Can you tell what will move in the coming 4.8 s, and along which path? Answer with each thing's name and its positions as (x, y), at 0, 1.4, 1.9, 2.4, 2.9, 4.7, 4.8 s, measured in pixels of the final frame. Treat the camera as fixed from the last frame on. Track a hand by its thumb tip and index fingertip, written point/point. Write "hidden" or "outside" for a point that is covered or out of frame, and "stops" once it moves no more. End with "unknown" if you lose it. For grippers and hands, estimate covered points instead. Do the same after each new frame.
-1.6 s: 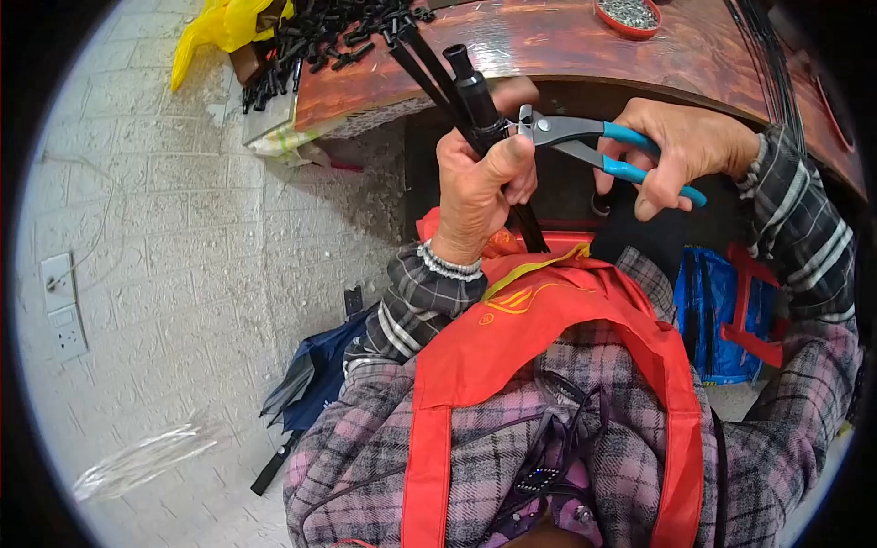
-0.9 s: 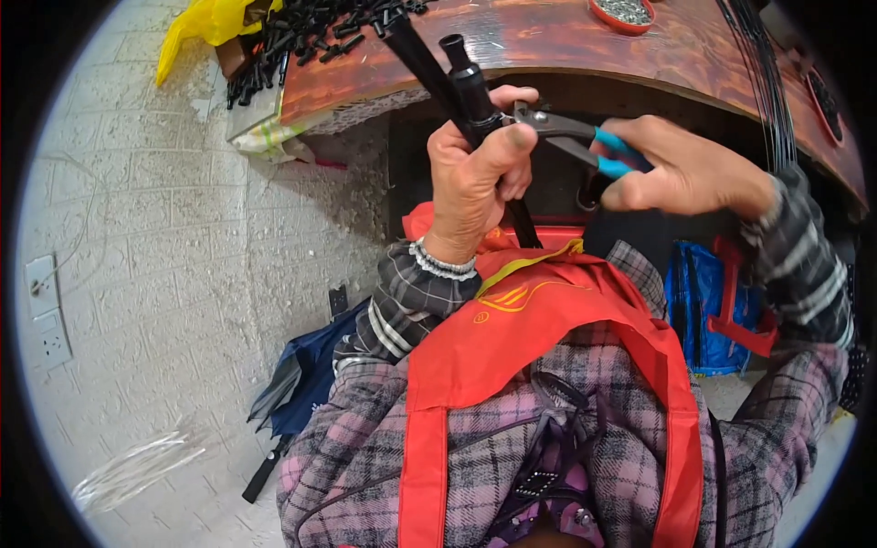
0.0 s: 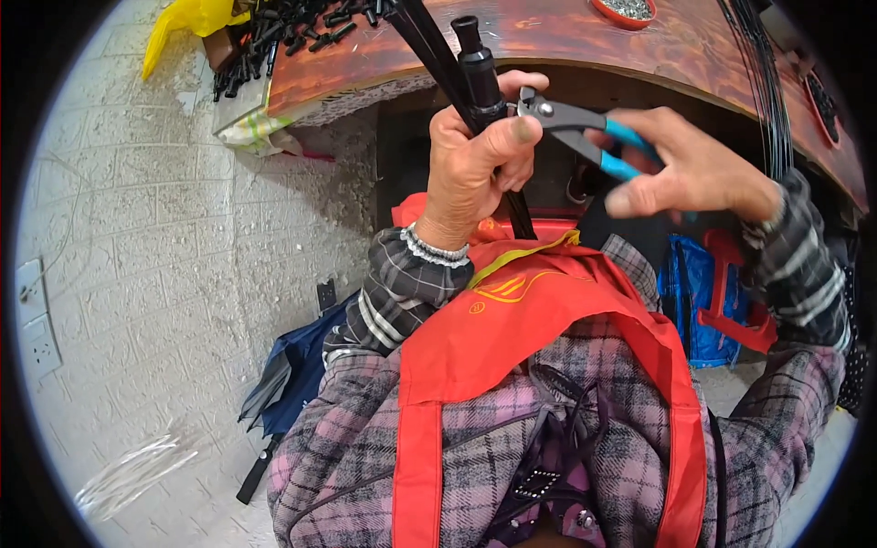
blue-handled pliers: (589, 134) (558, 102) (554, 104) (550, 107) (592, 28) (605, 17) (606, 18)
bundle of black umbrella ribs with runner: (485, 116) hidden (472, 113) (467, 100) (476, 109) (470, 83) (469, 84)
right hand: (632, 224)/(611, 172) (629, 138)/(596, 72) (597, 136)/(604, 110) (574, 137)/(593, 128) (593, 83)/(606, 79) (551, 64)/(547, 45) (550, 66)/(548, 48)

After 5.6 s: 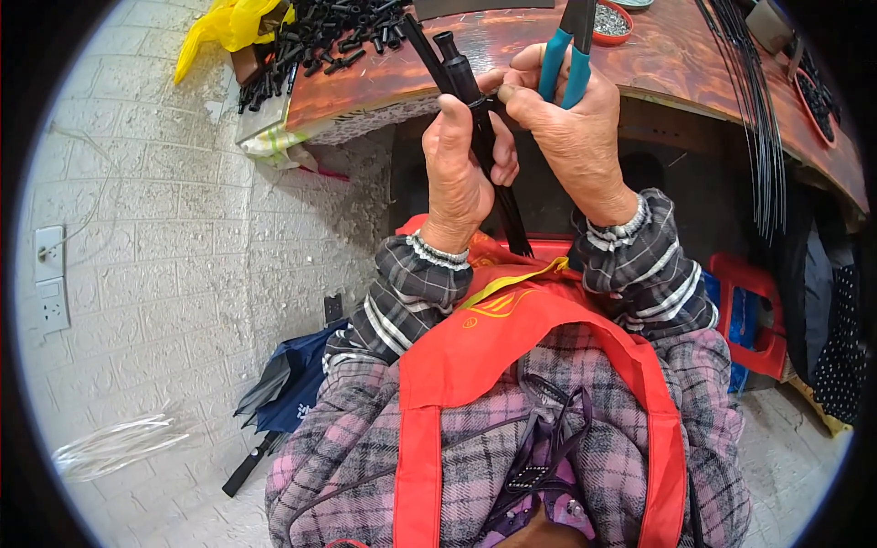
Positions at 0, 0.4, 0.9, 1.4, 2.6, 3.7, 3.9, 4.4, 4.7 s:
blue-handled pliers: (573, 48) (575, 54) (593, 62) (595, 63) (586, 70) (551, 115) stops
left hand: (454, 109)/(510, 91) (433, 100)/(515, 87) (437, 98)/(515, 91) (438, 99)/(517, 92) (442, 105)/(525, 94) (417, 104)/(530, 100) (417, 106)/(531, 101) (422, 106)/(530, 104) (411, 106)/(521, 97)
right hand: (514, 99)/(521, 77) (515, 100)/(517, 89) (526, 113)/(529, 97) (529, 113)/(533, 91) (524, 110)/(528, 103) (606, 133)/(588, 95) (612, 124)/(604, 90) (592, 132)/(604, 122) (597, 138)/(611, 127)

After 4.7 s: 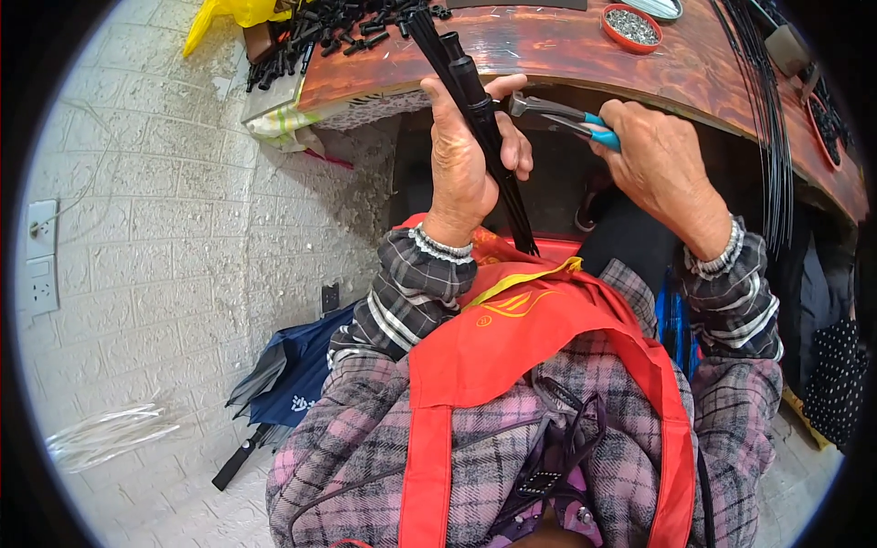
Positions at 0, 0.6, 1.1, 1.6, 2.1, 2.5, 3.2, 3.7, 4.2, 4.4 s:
blue-handled pliers: (573, 119) (561, 124) (550, 118) (565, 46) (636, 89) stops
bundle of black umbrella ribs with runner: (486, 133) (484, 138) (476, 134) (434, 144) (521, 185) (559, 139) (517, 128) (518, 131) (510, 138) (509, 143)
left hand: (428, 95)/(537, 96) (429, 103)/(540, 111) (422, 100)/(529, 102) (431, 93)/(434, 74) (335, 127)/(373, 107) (512, 149)/(518, 144) (535, 94)/(527, 57) (458, 55)/(546, 86) (453, 19)/(512, 55) (453, 24)/(504, 47)
right hand: (609, 143)/(624, 134) (604, 140)/(624, 133) (592, 142)/(611, 132) (577, 79)/(603, 73) (521, 233)/(508, 157) (537, 186)/(555, 188) (533, 46)/(521, 40) (515, 57)/(512, 55) (488, 72)/(493, 65) (487, 83)/(492, 73)

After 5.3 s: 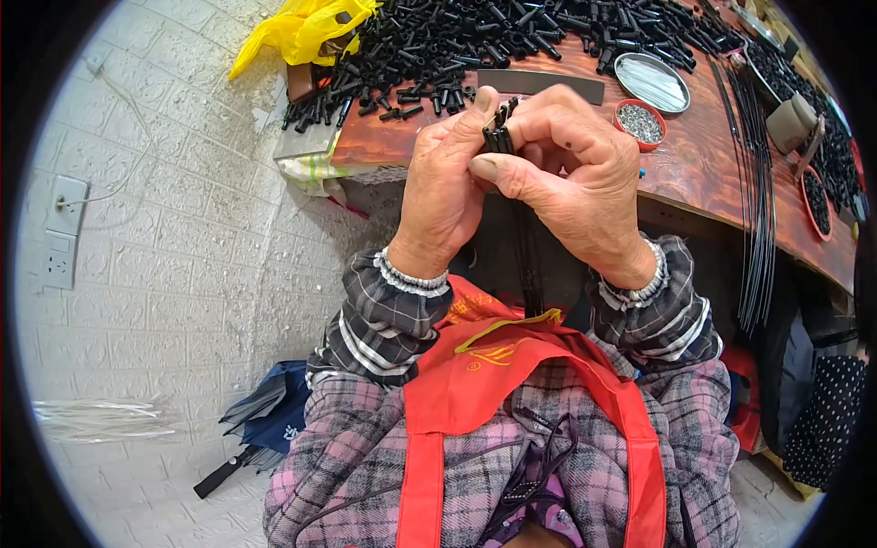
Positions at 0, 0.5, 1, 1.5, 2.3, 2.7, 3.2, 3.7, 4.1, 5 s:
bundle of black umbrella ribs with runner: (523, 226) (524, 228) (518, 232) (509, 237) (498, 241) (489, 243) (482, 237) (486, 236) (492, 232) (493, 224)
left hand: (478, 106)/(513, 122) (484, 107)/(512, 113) (484, 120)/(512, 122) (471, 133)/(507, 131) (447, 135)/(494, 140) (443, 131)/(481, 141) (426, 138)/(462, 153) (428, 143)/(465, 148) (438, 132)/(466, 137) (448, 129)/(461, 129)
right hand: (501, 172)/(518, 156) (503, 168)/(518, 143) (496, 185)/(513, 155) (491, 197)/(502, 161) (472, 212)/(491, 177) (462, 205)/(483, 168) (471, 203)/(460, 179) (473, 183)/(478, 152) (486, 168)/(479, 151) (482, 165)/(491, 157)

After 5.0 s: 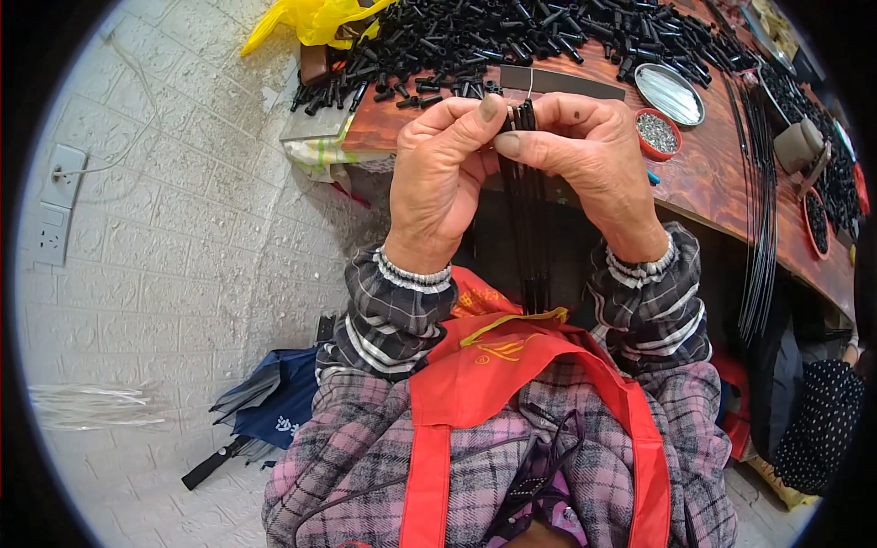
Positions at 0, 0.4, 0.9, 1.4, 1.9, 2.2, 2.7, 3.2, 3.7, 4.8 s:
bundle of black umbrella ribs with runner: (528, 212) (535, 214) (531, 215) (554, 201) (582, 190) (577, 181) (582, 184) (560, 197) stops
small black plastic notch cap: hidden hidden hidden hidden (500, 100) (495, 102) (510, 86) (537, 58) (539, 68) (548, 69)
left hand: (492, 116)/(504, 118) (499, 118)/(524, 115) (503, 119)/(509, 110) (540, 115)/(545, 104) (502, 124)/(503, 113) (503, 117)/(497, 107) (505, 90)/(504, 96) (525, 54)/(540, 53) (535, 62)/(539, 64) (545, 76)/(555, 67)
right hand: (520, 155)/(528, 148) (537, 151)/(540, 152) (528, 143)/(539, 147) (560, 134)/(547, 124) (606, 122)/(591, 115) (599, 120)/(584, 113) (598, 122)/(582, 115) (559, 138)/(549, 137) (556, 120)/(555, 130) (551, 118)/(561, 127)

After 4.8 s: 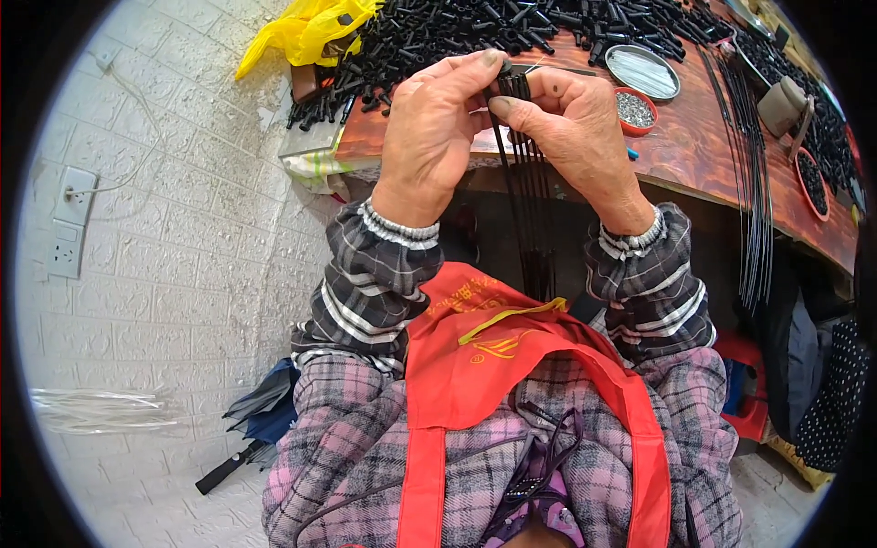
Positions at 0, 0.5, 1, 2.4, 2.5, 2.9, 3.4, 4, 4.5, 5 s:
bundle of black umbrella ribs with runner: (529, 192) (528, 190) (525, 195) (517, 205) (518, 207) (514, 197) (549, 185) (560, 187) (563, 191) (535, 179)
small black plastic notch cap: (502, 67) (500, 74) (496, 73) (482, 103) (481, 107) (478, 96) (542, 73) (560, 79) (564, 85) (526, 59)
left hand: (497, 74)/(508, 64) (500, 97)/(511, 76) (494, 94)/(503, 72) (465, 115)/(510, 96) (466, 122)/(512, 99) (465, 107)/(504, 85) (516, 106)/(514, 79) (568, 113)/(574, 94) (579, 113)/(595, 99) (556, 96)/(544, 67)
right hand: (514, 115)/(526, 123) (516, 120)/(520, 125) (515, 113)/(522, 131) (501, 144)/(535, 155) (502, 150)/(526, 158) (499, 130)/(504, 138) (553, 113)/(555, 122) (581, 116)/(561, 119) (592, 122)/(577, 159) (530, 189)/(532, 184)

